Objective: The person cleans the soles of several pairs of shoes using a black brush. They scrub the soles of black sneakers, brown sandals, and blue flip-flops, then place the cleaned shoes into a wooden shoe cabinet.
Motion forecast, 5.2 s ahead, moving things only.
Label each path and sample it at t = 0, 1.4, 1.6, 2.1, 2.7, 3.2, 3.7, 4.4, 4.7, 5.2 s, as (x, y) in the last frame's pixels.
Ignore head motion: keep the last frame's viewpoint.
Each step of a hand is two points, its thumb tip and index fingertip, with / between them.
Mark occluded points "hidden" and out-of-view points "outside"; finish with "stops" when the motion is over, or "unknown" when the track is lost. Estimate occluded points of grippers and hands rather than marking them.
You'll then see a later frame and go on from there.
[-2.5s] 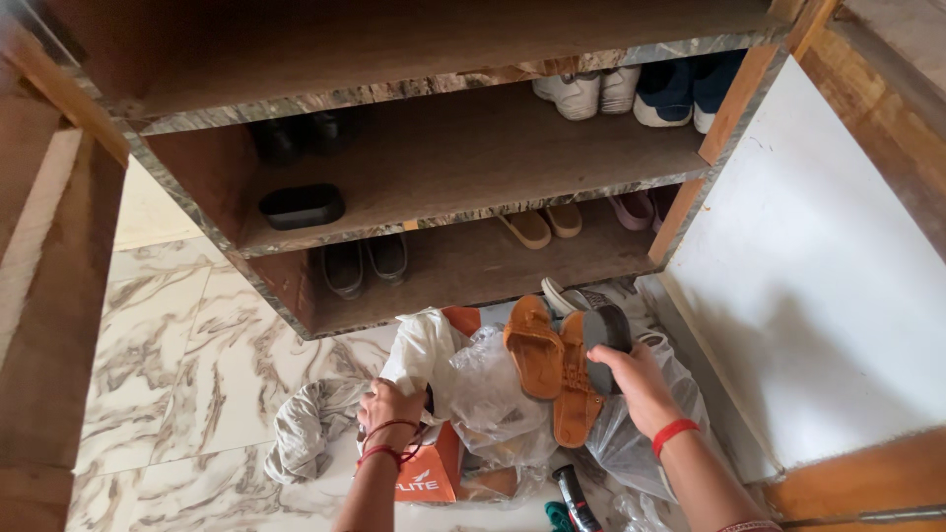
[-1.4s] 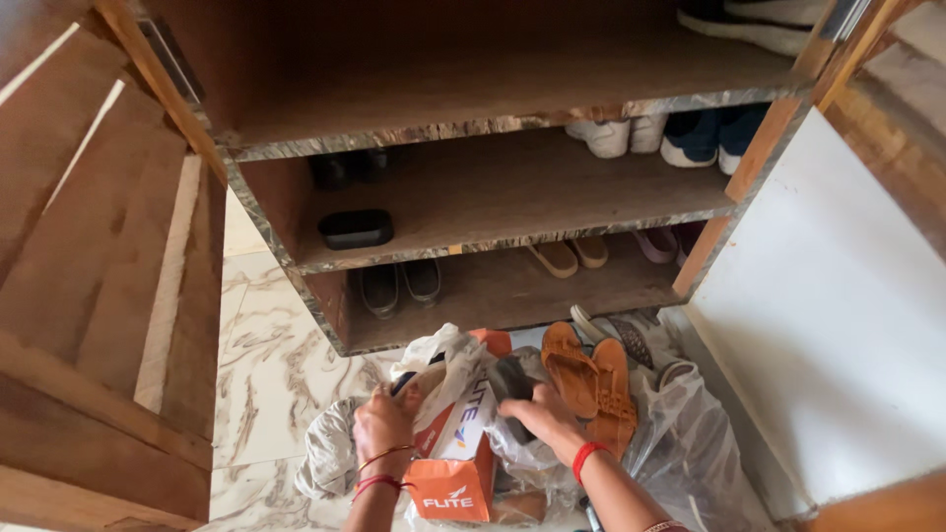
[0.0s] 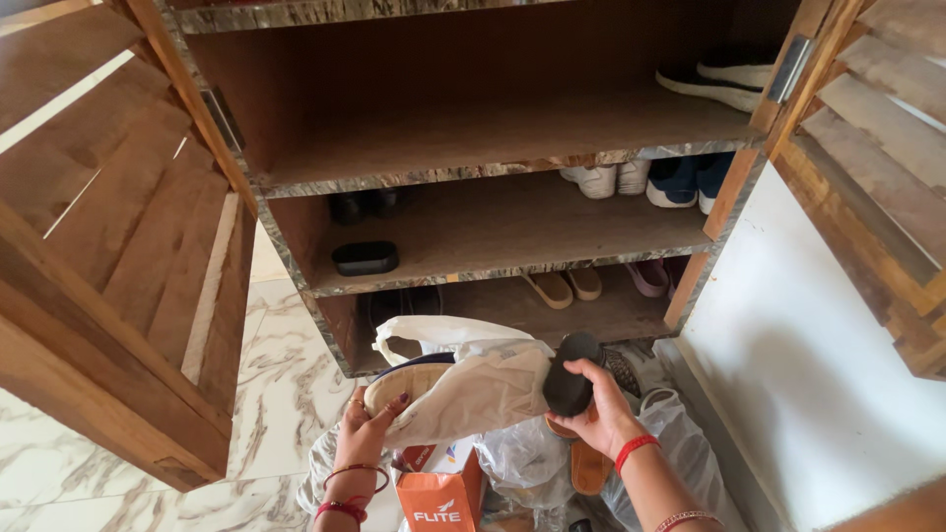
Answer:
black shoe brush: (571, 375) (607, 376) (598, 390) (585, 412) (562, 426) (571, 411) (508, 410) (561, 333) (537, 330) (553, 331)
white plastic bag: (473, 381) (579, 349) stops
navy slip-on shoe with pink lining: (411, 386) (460, 388) (452, 391) (462, 401) (444, 422) (461, 401) (487, 369) (462, 347) (474, 361) (498, 383)
navy slip-on shoe with pink lining: (426, 359) (491, 346) (492, 359) (499, 361) (515, 376) (509, 453) stops
left hand: (402, 398)/(394, 391) (387, 393)/(378, 381) (370, 385)/(370, 373) (402, 378)/(405, 391) (440, 400)/(466, 410) (411, 386)/(487, 390) (466, 378)/(495, 378) (455, 350)/(469, 331) (448, 351)/(501, 363) (487, 348)/(469, 335)
right hand: (572, 367)/(564, 368) (590, 380)/(589, 378) (590, 388)/(579, 378) (579, 414)/(578, 395) (548, 424)/(548, 404) (554, 390)/(571, 397) (497, 425)/(517, 368) (547, 352)/(556, 297) (522, 370)/(543, 300) (552, 347)/(549, 297)

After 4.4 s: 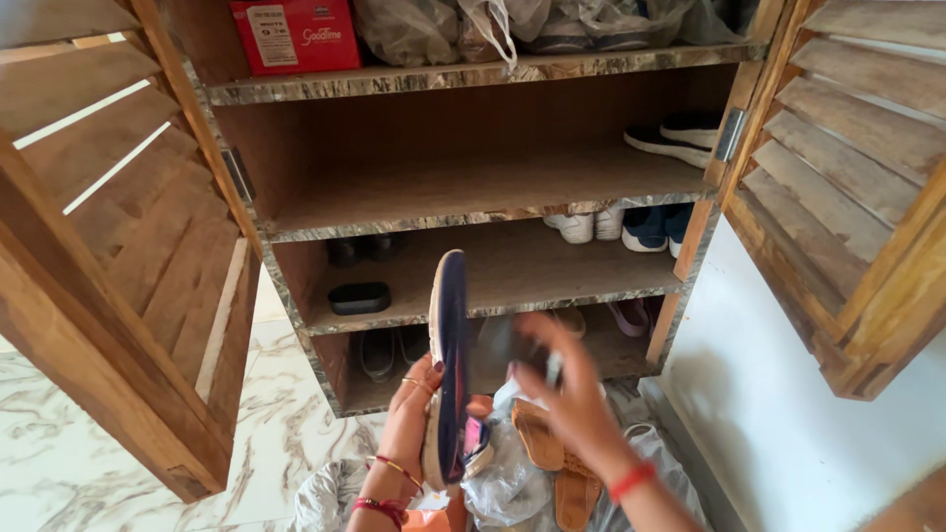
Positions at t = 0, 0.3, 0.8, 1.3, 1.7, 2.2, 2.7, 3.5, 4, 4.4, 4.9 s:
black shoe brush: (529, 355) (509, 352) (522, 353) (508, 379) (509, 388) (532, 338) (537, 339) (514, 399) (532, 305) (581, 273) (571, 311)
navy slip-on shoe with pink lining: (446, 369) (456, 381) (479, 404) (475, 400) (464, 369) (444, 362) (444, 365) (442, 368) (468, 380) (481, 397) (467, 417)
left hand: (439, 371)/(453, 356) (433, 371)/(480, 383) (469, 372)/(454, 361) (461, 365)/(473, 365) (430, 336)/(473, 349) (481, 377)/(487, 386) (493, 375)/(479, 381) (445, 355)/(446, 352) (464, 385)/(453, 381) (458, 408)/(451, 390) (467, 398)/(483, 380)
right hand: (517, 371)/(526, 324) (496, 386)/(515, 326) (521, 365)/(520, 325) (499, 398)/(513, 345) (503, 423)/(516, 349) (507, 367)/(551, 298) (520, 362)/(562, 300) (498, 433)/(516, 361) (510, 340)/(515, 282) (559, 297)/(581, 251) (543, 355)/(551, 297)

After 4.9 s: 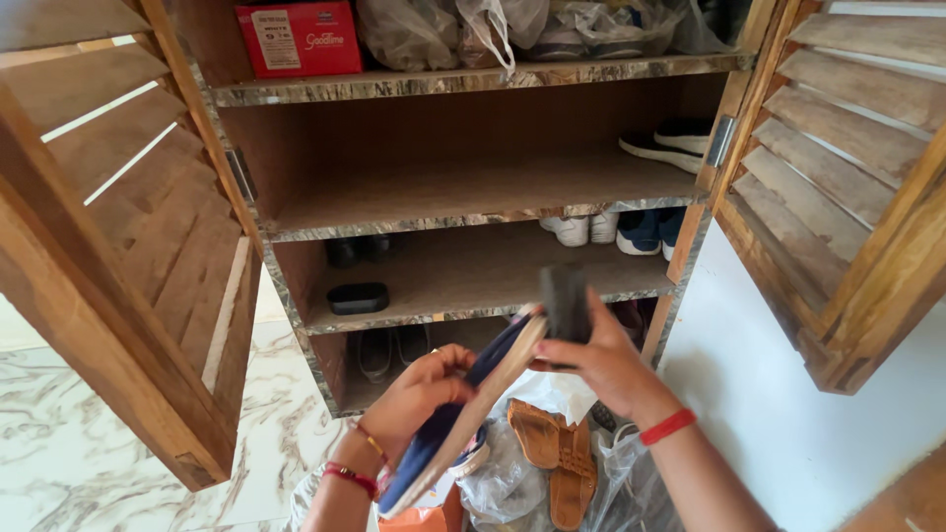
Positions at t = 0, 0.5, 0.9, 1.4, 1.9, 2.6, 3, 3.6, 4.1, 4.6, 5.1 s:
black shoe brush: (565, 307) (514, 342) (528, 365) (577, 356) (579, 324) (547, 327) (544, 343) (551, 321) (530, 363) (496, 412) (452, 453)
navy slip-on shoe with pink lining: (463, 411) (470, 373) (468, 384) (491, 376) (508, 384) (492, 366) (487, 377) (487, 377) (474, 402) (436, 426) (399, 437)
navy slip-on shoe with pink lining: (473, 449) (473, 449) (473, 449) (473, 449) hidden hidden hidden hidden hidden hidden (446, 394)
left hand: (463, 392)/(479, 375) (465, 321)/(476, 346) (481, 340)/(463, 357) (468, 377)/(460, 371) (486, 410)/(479, 392) (521, 368)/(513, 366) (466, 332)/(495, 340) (454, 340)/(494, 330) (448, 363)/(480, 358) (409, 387)/(428, 389) (375, 394)/(395, 395)
right hand: (537, 350)/(545, 294) (499, 387)/(510, 321) (513, 403)/(508, 341) (550, 337)/(564, 322) (568, 309)/(567, 309) (553, 308)/(541, 313) (551, 319)/(536, 328) (531, 319)/(553, 304) (524, 353)/(530, 357) (484, 399)/(490, 401) (438, 438)/(463, 417)

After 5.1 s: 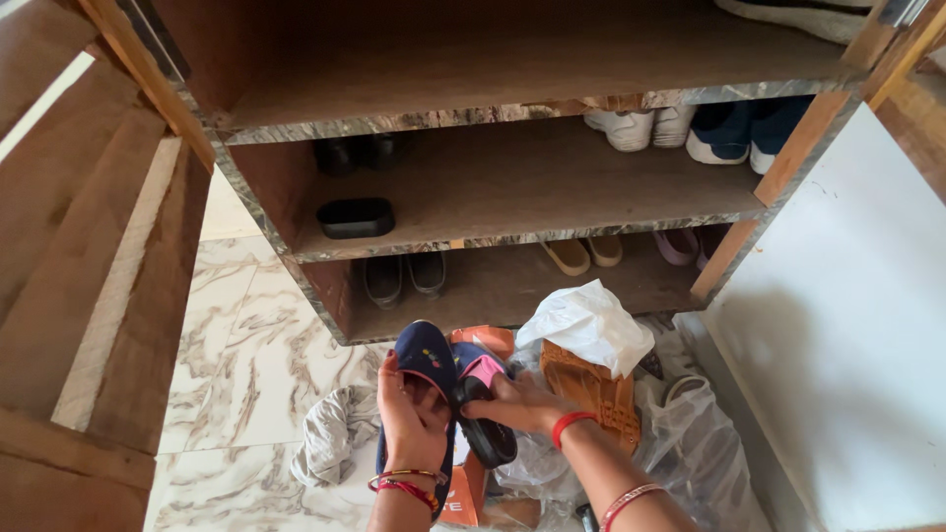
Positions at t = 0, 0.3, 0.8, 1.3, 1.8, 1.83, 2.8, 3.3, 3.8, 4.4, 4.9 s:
black shoe brush: (483, 423) (491, 422) (518, 370) (588, 364) (669, 346) (679, 343) (687, 144) (613, 148) (682, 127) (794, 179) (801, 105)
navy slip-on shoe with pink lining: (420, 406) (421, 417) (428, 410) (456, 394) (513, 312) (520, 305) (542, 63) (524, 86) (544, 15) stops
navy slip-on shoe with pink lining: (479, 368) (479, 374) (482, 372) (535, 345) (603, 247) (612, 236) (650, 0) (586, 37) outside (723, 120) (754, 274)
left hand: (389, 357)/(414, 355) (386, 367)/(415, 366) (391, 363)/(429, 365) (421, 343)/(459, 339) (431, 219)/(484, 211) (433, 209)/(489, 202) outside outside/(508, 15) (587, 44)/(591, 72) (580, 166)/(676, 194) (574, 261)/(682, 287)
right hand: (468, 410)/(495, 376) (463, 406)/(499, 381) (502, 338)/(534, 353) (586, 320)/(602, 329) (695, 312)/(683, 312) (706, 309)/(691, 308) (729, 96)/(709, 117) (645, 97)/(630, 131) (751, 79)/(705, 93) (847, 127)/(817, 71) (802, 132)/outside

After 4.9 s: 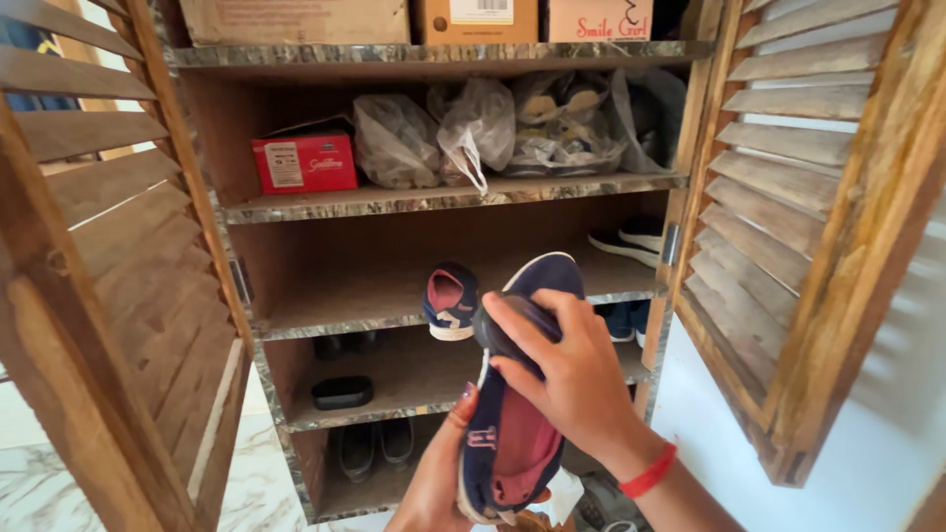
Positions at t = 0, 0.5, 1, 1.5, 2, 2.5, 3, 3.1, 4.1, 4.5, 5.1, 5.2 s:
black shoe brush: (511, 334) (586, 272) (589, 268) (528, 397) (494, 419) (462, 469) (521, 402) (525, 386) (578, 349) (543, 348) (482, 419) (454, 473)
navy slip-on shoe with pink lining: (519, 392) (515, 385) (509, 388) (472, 366) (475, 365) (452, 340) (438, 369) (438, 375) (489, 422) (482, 420) (436, 419) (438, 407)
left hand: (465, 392)/(525, 407) (456, 395)/(517, 405) (454, 401)/(509, 407) (421, 387)/(483, 394) (424, 379)/(467, 381) (419, 361)/(457, 370) (397, 387)/(434, 379) (398, 391)/(434, 383) (450, 468)/(467, 421) (447, 424)/(478, 406) (421, 428)/(431, 403) (422, 427)/(424, 394)
right hand: (518, 341)/(520, 286) (562, 286)/(577, 235) (575, 284)/(590, 229) (536, 418)/(520, 355) (493, 440)/(482, 380) (458, 480)/(444, 403) (508, 430)/(497, 361) (510, 435)/(498, 364) (579, 335)/(585, 306) (555, 332)/(557, 310) (490, 439)/(493, 380) (459, 507)/(438, 435)

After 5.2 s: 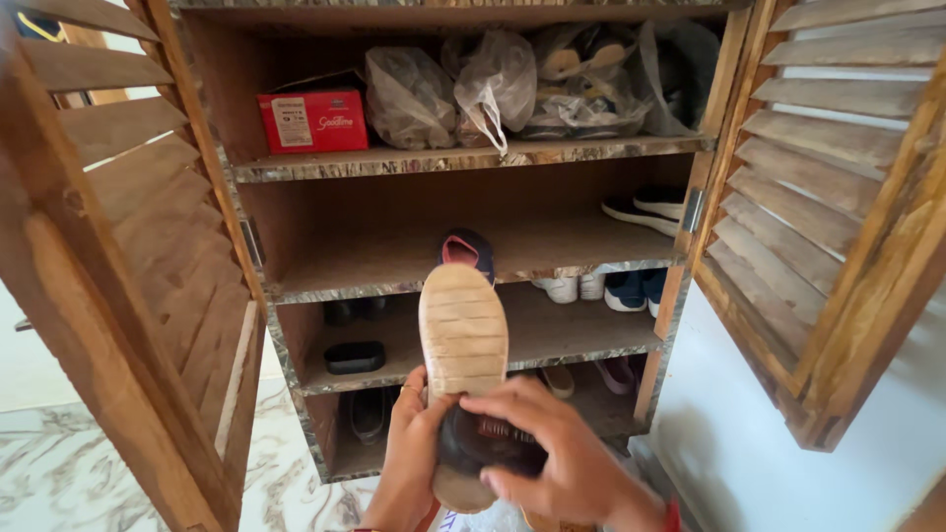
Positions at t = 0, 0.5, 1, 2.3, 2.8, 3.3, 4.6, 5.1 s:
black shoe brush: (491, 440) (570, 322) (537, 337) (524, 273) (538, 293) (573, 392) (628, 376) (578, 370)
white plastic bag: (549, 446) (549, 446) (549, 446) (549, 446) (549, 446) (554, 439) (533, 387) (494, 417)
navy slip-on shoe with pink lining: (464, 377) (485, 391) (491, 318) (470, 245) stops
left hand: (451, 396)/(452, 364) (489, 418)/(471, 374) (507, 323)/(500, 302) (496, 279)/(469, 246) (496, 296)/(449, 264) (535, 387)/(538, 384) (501, 390)/(482, 421) (498, 368)/(499, 378)
right hand: (496, 474)/(474, 402) (551, 317)/(580, 285) (552, 305)/(519, 311) (539, 245)/(518, 258) (546, 265)/(530, 280) (574, 367)/(570, 379) (643, 348)/(622, 356) (583, 348)/(576, 348)

